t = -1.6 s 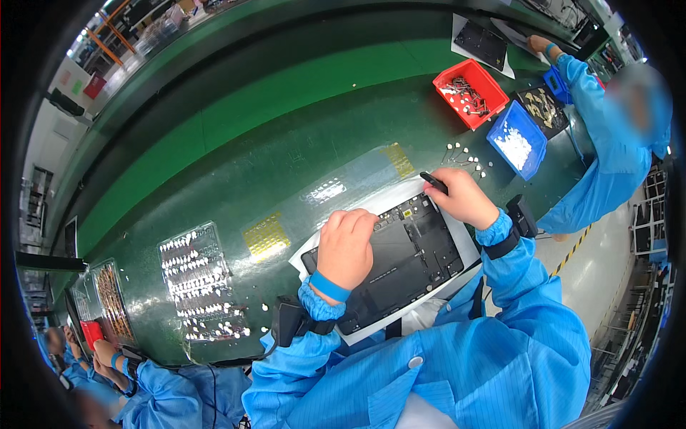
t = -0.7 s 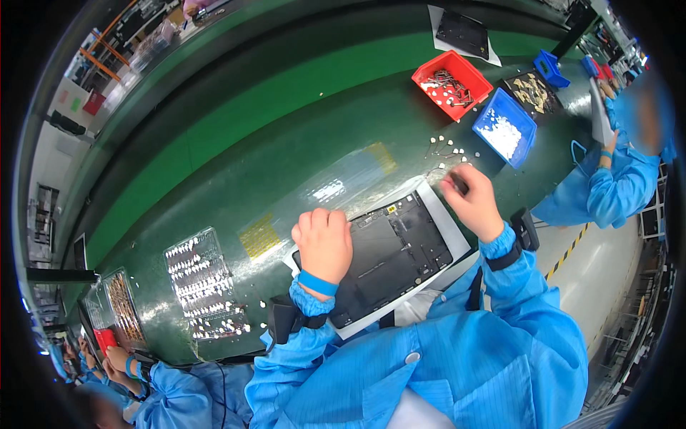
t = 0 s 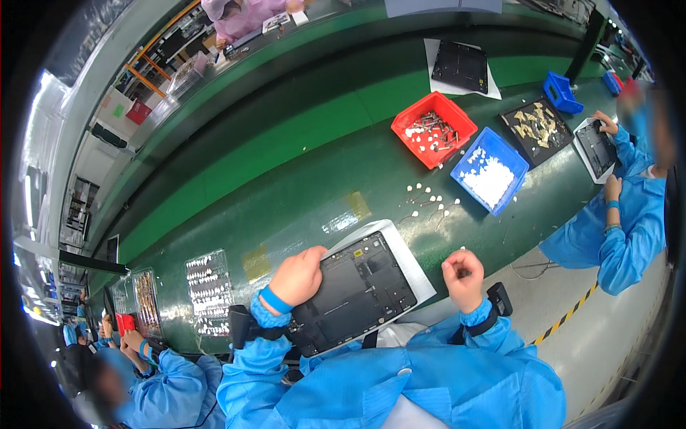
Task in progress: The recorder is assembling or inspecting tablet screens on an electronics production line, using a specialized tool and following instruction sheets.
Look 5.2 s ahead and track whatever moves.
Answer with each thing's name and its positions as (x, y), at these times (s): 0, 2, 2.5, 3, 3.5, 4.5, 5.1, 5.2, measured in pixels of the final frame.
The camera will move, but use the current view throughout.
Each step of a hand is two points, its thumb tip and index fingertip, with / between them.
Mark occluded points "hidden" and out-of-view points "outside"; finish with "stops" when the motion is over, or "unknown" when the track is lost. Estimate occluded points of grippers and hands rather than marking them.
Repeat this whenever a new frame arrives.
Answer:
black tablet housing on white foam sheet: (345, 294) (215, 177) stops
black tweezers: (462, 272) (367, 310) (363, 299) (358, 307) (349, 318) (357, 271) (370, 270) (370, 269)
laminated instruction sheet: hidden (319, 365) (322, 358) (293, 387) (251, 424) (242, 323) (178, 320) (130, 310)
left hand: (315, 266)/(319, 256) (336, 414)/(328, 413) (346, 344)/(338, 335) (330, 373)/(325, 369) outside (222, 369)/(198, 345) (188, 376)/(170, 368) (157, 374)/(143, 368)
right hand: (443, 266)/(449, 265) (366, 311)/(347, 295) (368, 303)/(351, 288) (365, 313)/(349, 298) (350, 325)/(342, 312) (339, 295)/(342, 289) (353, 281)/(350, 276) (354, 282)/(350, 276)

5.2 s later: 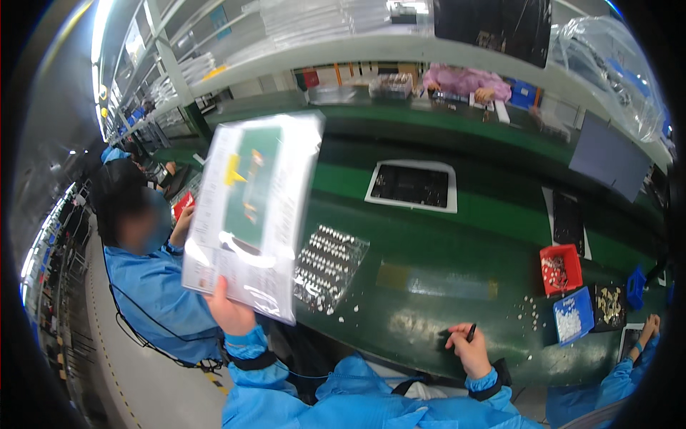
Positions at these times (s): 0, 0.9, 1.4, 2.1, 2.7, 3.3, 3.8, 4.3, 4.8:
black tablet housing on white foam sheet: (567, 221) (567, 221) (567, 221) (567, 221) (567, 221) (567, 221) (559, 209) (552, 199) (518, 254)
black tweezers: (471, 334) (464, 331) (462, 334) (458, 335) (456, 343) (525, 374) (540, 374) (537, 359) (530, 335)
laminated instruction sheet: (253, 212) (330, 3) outside outside outside outside hidden hidden hidden
left hand: (222, 279)/(205, 261) (272, 19)/outside outside (330, 5)/outside (372, 16)/outside (504, 224)/(503, 224) (512, 204)/(505, 200) (493, 168)/(487, 167) (407, 203)/(412, 198)
right hand: (454, 336)/(451, 331) (449, 335)/(446, 331) (447, 336)/(443, 334) (443, 339)/(439, 336) (443, 345)/(439, 342) (513, 371)/(508, 364) (530, 368)/(525, 364) (533, 357)/(537, 350) (529, 337)/(534, 331)

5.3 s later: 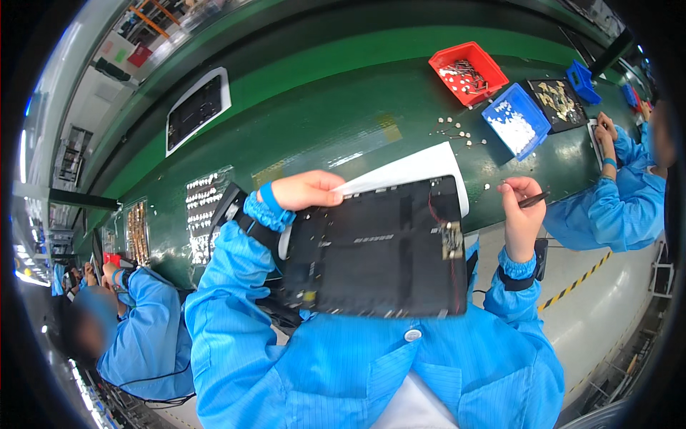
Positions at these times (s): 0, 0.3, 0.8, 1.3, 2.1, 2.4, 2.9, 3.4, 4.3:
black tablet housing on white foam sheet: (375, 249) (374, 231) (357, 212) (356, 214) (333, 167) (332, 217) (348, 212) (349, 212) (352, 217)
black tweezers: (531, 201) (541, 205) (409, 240) (444, 227) (510, 223) (481, 221) (401, 239) (392, 243) (468, 64)
left hand: (340, 199)/(350, 202) (339, 191)/(348, 193) (341, 176)/(340, 172) (342, 178)/(343, 172) (311, 191)/(307, 173) (348, 247)/(344, 229) (333, 257)/(342, 241) (343, 173)/(340, 162) (345, 179)/(339, 175)
right hand: (504, 185)/(508, 181) (513, 193)/(516, 189) (400, 245)/(403, 240) (431, 235)/(433, 233) (478, 219)/(478, 215) (450, 223)/(449, 219) (395, 245)/(398, 240) (392, 249)/(400, 243) (469, 80)/(477, 77)

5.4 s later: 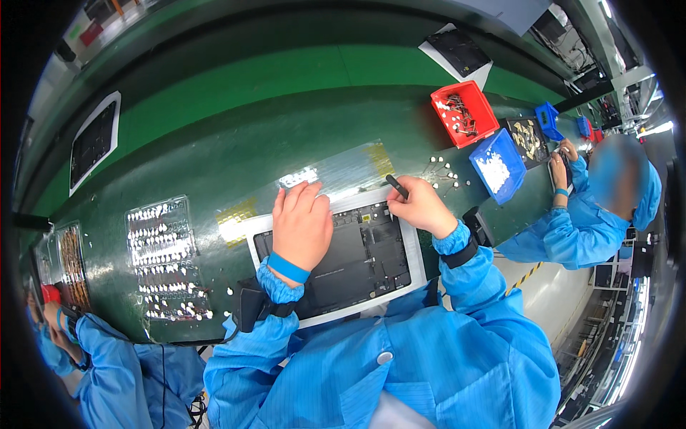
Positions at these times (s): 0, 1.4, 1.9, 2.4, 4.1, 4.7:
black tweezers: (398, 187) (406, 160) (406, 160) (407, 160) (388, 213) hidden
left hand: (326, 215)/(325, 202) (355, 219)/(353, 187) (354, 220)/(353, 187) (354, 220)/(353, 187) (323, 226)/(334, 216) (329, 231)/(342, 220)
right hand: (392, 203)/(393, 199) (386, 158)/(392, 156) (387, 158)/(393, 157) (386, 158)/(393, 156) (370, 211)/(379, 211) unknown

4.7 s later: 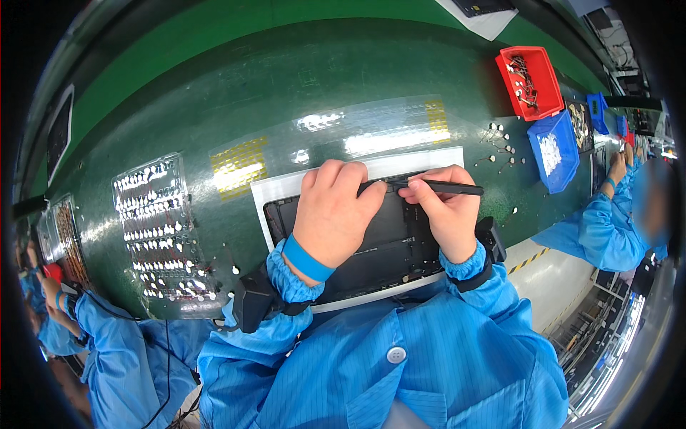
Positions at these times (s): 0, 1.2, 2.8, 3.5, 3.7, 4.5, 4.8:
black tablet housing on white foam sheet: (359, 239) (359, 226) (198, 2) stops
black tablet housing on white foam sheet: (480, 6) (480, 6) outside outside outside (341, 149) (363, 246)
black tweezers: hidden (490, 206) (475, 232) (477, 231) (499, 236) (531, 192) (521, 214)
left hand: (361, 200)/(379, 187) (351, 180)/(352, 173) outside outside outside (302, 239)/(289, 187) (386, 293)/(372, 267)

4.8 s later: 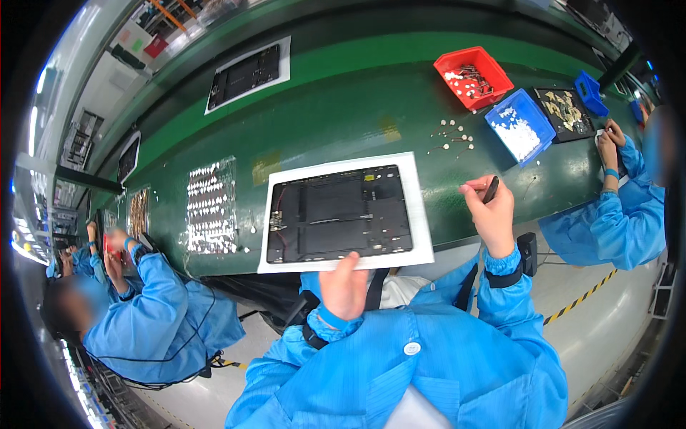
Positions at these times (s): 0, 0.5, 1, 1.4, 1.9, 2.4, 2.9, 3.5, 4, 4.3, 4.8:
black tablet housing on white foam sheet: (338, 214) (349, 220) (351, 222) stops
black tweezers: (490, 191) (406, 250) (396, 251) (471, 169) (472, 87) (488, 68) (412, 158) (412, 155) (432, 139) (431, 147) (430, 149)
left hand: (354, 254)/(345, 233) (361, 297)/(372, 280) (337, 160)/(340, 151) (350, 172)/(351, 167) (352, 174)/(353, 170) (353, 175)/(353, 171) (353, 173)/(354, 169) (360, 175)/(361, 156) (361, 182)/(360, 159) stops
right hand: (466, 189)/(469, 189) (394, 256)/(400, 250) (391, 256)/(399, 252) (450, 173)/(459, 169) (482, 105)/(485, 94) (478, 84)/(478, 80) (409, 172)/(411, 169) (411, 169)/(416, 166) (411, 143)/(416, 137) (410, 150)/(419, 146) (411, 152)/(421, 150)

